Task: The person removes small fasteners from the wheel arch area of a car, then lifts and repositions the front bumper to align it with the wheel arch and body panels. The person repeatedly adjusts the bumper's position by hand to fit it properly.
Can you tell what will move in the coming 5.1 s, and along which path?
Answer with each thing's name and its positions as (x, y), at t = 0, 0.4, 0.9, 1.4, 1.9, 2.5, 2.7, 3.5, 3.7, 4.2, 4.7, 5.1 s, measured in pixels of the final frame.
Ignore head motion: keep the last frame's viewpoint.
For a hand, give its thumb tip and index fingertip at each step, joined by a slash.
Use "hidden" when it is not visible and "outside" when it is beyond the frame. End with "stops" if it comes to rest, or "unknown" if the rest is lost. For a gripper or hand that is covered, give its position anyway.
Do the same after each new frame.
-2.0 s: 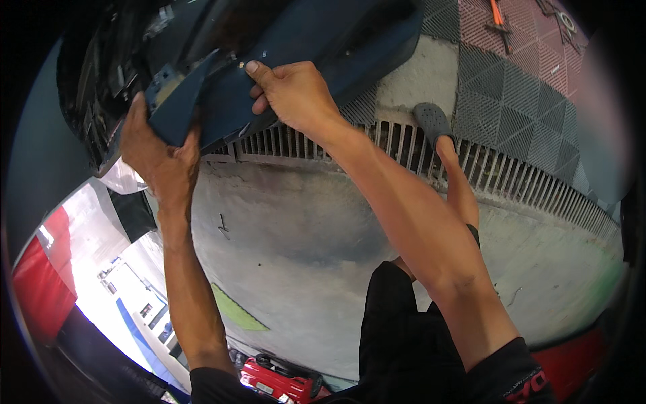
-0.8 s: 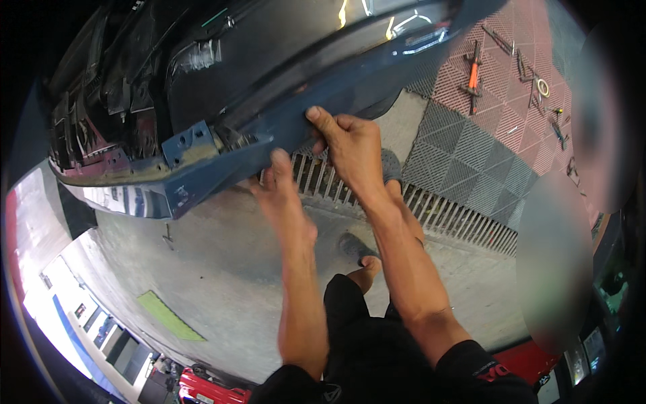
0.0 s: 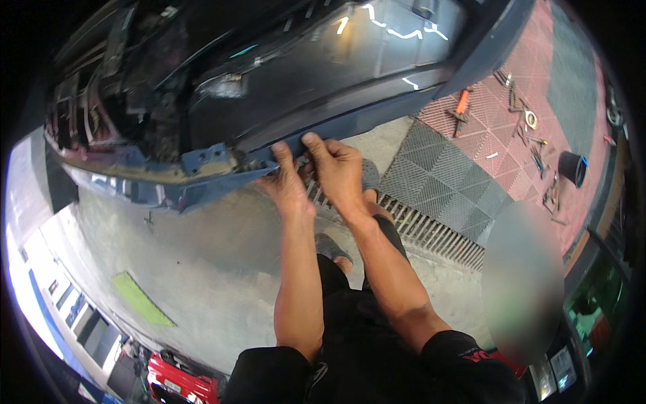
blue car front bumper: (257, 170) (243, 169) (249, 165) (321, 116) (319, 100) (319, 112) (315, 117) (290, 115) (268, 121) (185, 162) (179, 65) (179, 65)
left hand: (281, 141)/(255, 154) (288, 142)/(262, 157) (283, 144)/(266, 154) (259, 143)/(248, 154) (247, 131)/(249, 139) (244, 144)/(262, 148) (253, 143)/(270, 149) (243, 150)/(236, 160) (231, 171)/(221, 175) (166, 209)/(161, 209) (177, 276)/(175, 273) (184, 287)/(192, 286)
right hand: (306, 136)/(305, 162) (313, 132)/(309, 155) (309, 132)/(309, 157) (300, 135)/(302, 151) (294, 129)/(293, 141) (274, 144)/(272, 150) (286, 140)/(282, 148) (277, 146)/(275, 155) (272, 157)/(269, 164) (221, 171)/(229, 168) (196, 217)/(211, 213) (161, 237)/(175, 222)

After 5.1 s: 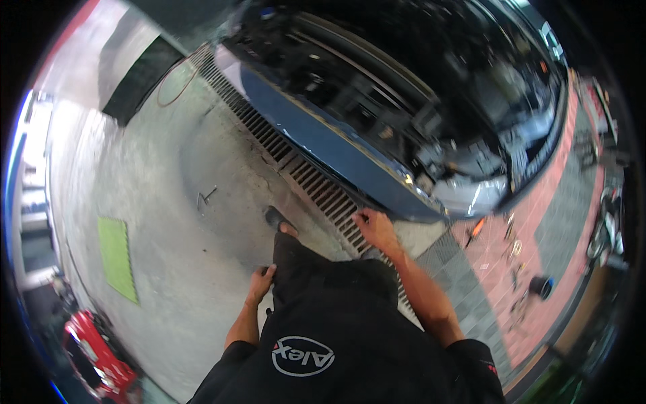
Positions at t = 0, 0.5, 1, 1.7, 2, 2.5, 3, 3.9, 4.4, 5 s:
blue car front bumper: (328, 146) (328, 146) (328, 146) (328, 146) (328, 146) (328, 146) (267, 36) stops
left hand: (273, 266)/(270, 270) (196, 257)/(202, 265) (180, 199)/(185, 207) (158, 104)/(160, 113) (156, 76)/(157, 83) (220, 14)/(225, 17) (240, 2)/outside (242, 0)/outside outside (249, 1)/outside
right hand: (354, 217)/(360, 215) (272, 167)/(283, 169) (216, 91)/(226, 93) (209, 48)/(215, 55) (211, 33)/(215, 39) outside outside outside outside outside

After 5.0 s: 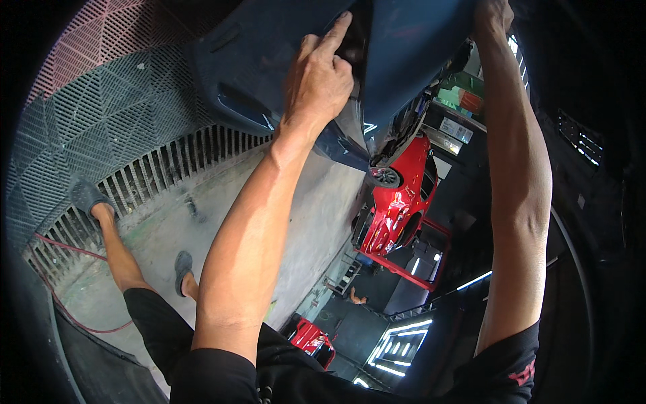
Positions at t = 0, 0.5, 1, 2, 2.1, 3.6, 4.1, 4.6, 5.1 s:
blue car front bumper: (264, 71) (248, 63) (253, 65) (248, 62) (250, 89) (250, 89) (250, 89) (252, 100) (267, 104)
left hand: (337, 59)/(343, 19) (356, 3)/(338, 2) (358, 8)/(328, 5) (336, 25)/(315, 21) (341, 8)/outside unknown

